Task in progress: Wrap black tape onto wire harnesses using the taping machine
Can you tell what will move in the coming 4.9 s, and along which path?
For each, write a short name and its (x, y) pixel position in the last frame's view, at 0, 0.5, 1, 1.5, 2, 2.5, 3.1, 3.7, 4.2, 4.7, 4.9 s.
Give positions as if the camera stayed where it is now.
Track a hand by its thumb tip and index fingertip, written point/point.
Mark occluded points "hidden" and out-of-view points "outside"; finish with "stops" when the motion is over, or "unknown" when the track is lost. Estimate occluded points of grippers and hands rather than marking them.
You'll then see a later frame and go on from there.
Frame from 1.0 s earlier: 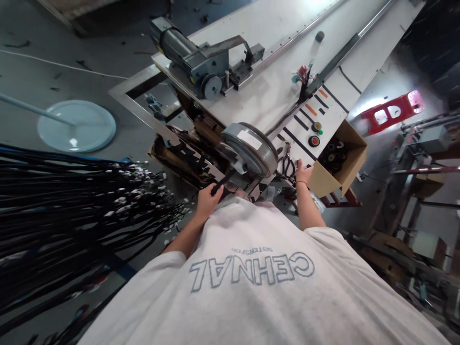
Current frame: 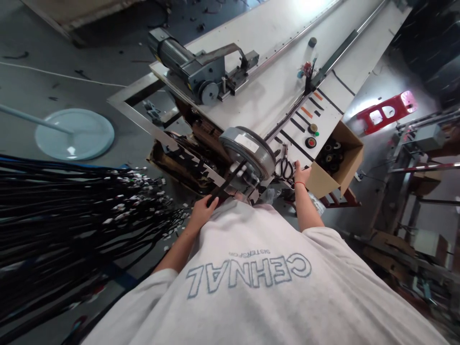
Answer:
black-handled scissors: (285, 164) (285, 164) (286, 168) (287, 173) (241, 186) (283, 176) (281, 161) stops
black wire harness: (223, 186) (236, 171) (232, 171) (236, 167) (237, 168) (237, 169) (239, 169) (225, 187) (232, 178) (231, 170) (231, 167)
left hand: (217, 199)/(216, 201) (228, 173)/(232, 181) (235, 160)/(235, 175) (234, 157)/(225, 155) (220, 151)/(209, 144) (237, 172)/(242, 164) (237, 171)/(242, 166) (224, 206)/(216, 213) (227, 186)/(228, 193) (221, 172)/(224, 181) (223, 173)/(226, 181)
right hand: (297, 160)/(305, 163) (281, 129)/(277, 133) (254, 124)/(248, 131) (282, 181)/(286, 178) (241, 173)/(245, 195) (279, 175)/(284, 185) (309, 142)/(315, 136) (306, 146)/(314, 136) (303, 137)/(311, 127) (236, 168)/(237, 168) (238, 169)/(238, 168)

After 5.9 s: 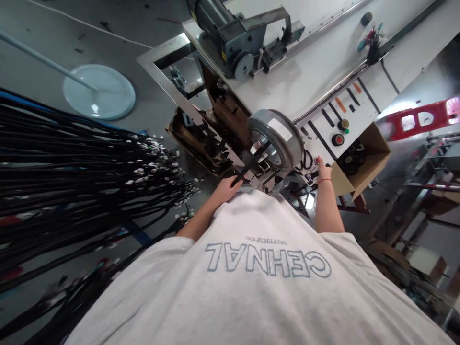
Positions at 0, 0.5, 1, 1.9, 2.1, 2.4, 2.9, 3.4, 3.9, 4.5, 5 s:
black wire harness: (250, 163) (247, 162) (248, 165) (248, 163) (239, 169) (243, 166) (247, 160) (254, 155) (245, 167) (245, 166) (249, 161)
left hand: (242, 180)/(243, 182) (239, 179)/(235, 185) (242, 180)/(238, 186) (236, 181)/(235, 183) (228, 183)/(227, 187) (236, 177)/(234, 184) (249, 166)/(247, 168) (250, 161)/(248, 173) (240, 181)/(235, 184) (238, 173)/(238, 177) (250, 164)/(247, 167)

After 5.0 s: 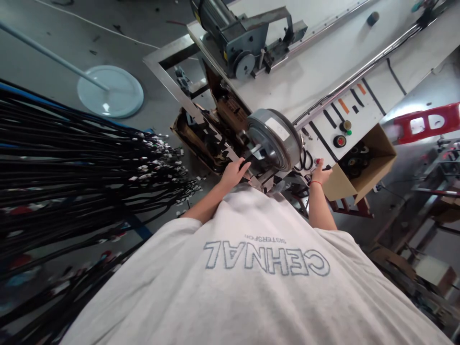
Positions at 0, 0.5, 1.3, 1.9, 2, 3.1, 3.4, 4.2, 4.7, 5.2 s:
black-handled scissors: (305, 157) (305, 157) (305, 157) (305, 157) (305, 157) (305, 157) (305, 157) (290, 171) (274, 184) (303, 178)
black wire harness: (249, 161) (238, 173) (249, 158) (251, 157) (248, 159) (246, 163) (255, 158) (259, 153) (321, 101) (326, 95)
left hand: (249, 164)/(247, 168) (227, 184)/(222, 189) (243, 169)/(241, 174) (251, 164)/(246, 166) (250, 164)/(244, 167) (246, 169)/(244, 163) (251, 163)/(252, 166) (264, 150)/(249, 139) (248, 138)/(241, 139) (245, 131)/(241, 146)
right hand: (323, 160)/(328, 166) (326, 160)/(328, 166) (323, 159)/(328, 166) (323, 159)/(328, 165) (323, 159)/(328, 165) (322, 159)/(328, 165) (325, 156)/(337, 159) (297, 141)/(299, 142) (278, 170)/(260, 185) (300, 166)/(299, 176)

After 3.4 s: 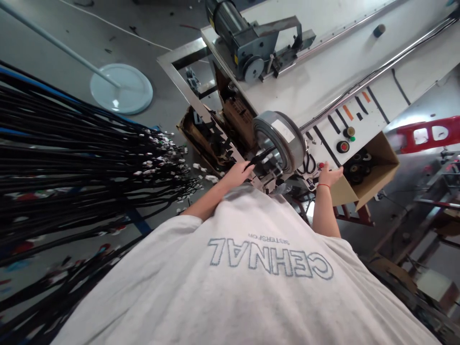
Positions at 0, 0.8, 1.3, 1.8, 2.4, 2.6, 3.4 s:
black-handled scissors: (309, 161) (294, 172) (277, 184) (305, 180) (312, 165) stops
black wire harness: (259, 158) (263, 154) (326, 105) (331, 99) (248, 153) (246, 162) (236, 178)
left hand: (254, 163)/(255, 166) (267, 151)/(254, 139) (253, 138)/(246, 139) (250, 131)/(245, 146) (243, 168)/(243, 169) (235, 178)/(242, 177) (271, 155)/(270, 161)
right hand: (328, 161)/(339, 164) (300, 144)/(303, 145) (281, 171)/(263, 185) (302, 168)/(301, 178) (257, 139)/(256, 146) (249, 153)/(253, 161) (191, 186)/(201, 194)

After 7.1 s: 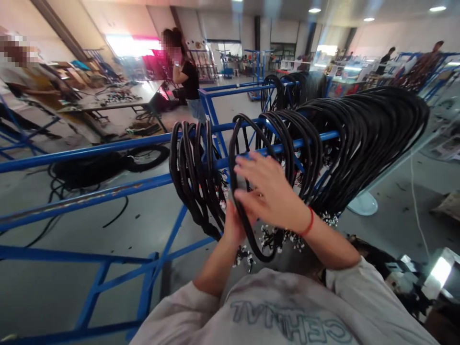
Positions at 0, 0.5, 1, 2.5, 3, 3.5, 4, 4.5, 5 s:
black wire harness: (236, 177) (263, 123) (262, 133) hidden hidden hidden hidden hidden hidden
black wire harness: hidden (246, 171) (275, 200) hidden (354, 287) outside outside (369, 338) outside
left hand: (234, 196)/(259, 190) (279, 233)/(264, 247) (297, 259)/(306, 257) unknown
right hand: (240, 189)/(227, 168) (281, 155)/(277, 152) (286, 256)/(288, 272) outside outside/(377, 335) outside outside outside outside

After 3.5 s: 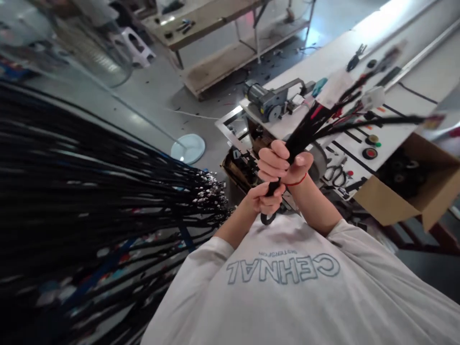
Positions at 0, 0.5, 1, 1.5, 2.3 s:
black wire harness: (280, 172) (296, 184) (271, 197) (281, 168) (278, 173)
left hand: (274, 175)/(274, 193) (285, 194)/(280, 201) (237, 204)/(235, 207) (282, 166)/(280, 169) (274, 170)/(277, 170)
right hand: (287, 151)/(274, 152) (317, 146)/(320, 152) (284, 173)/(282, 174) (285, 166)/(285, 161) (283, 177)/(288, 174)

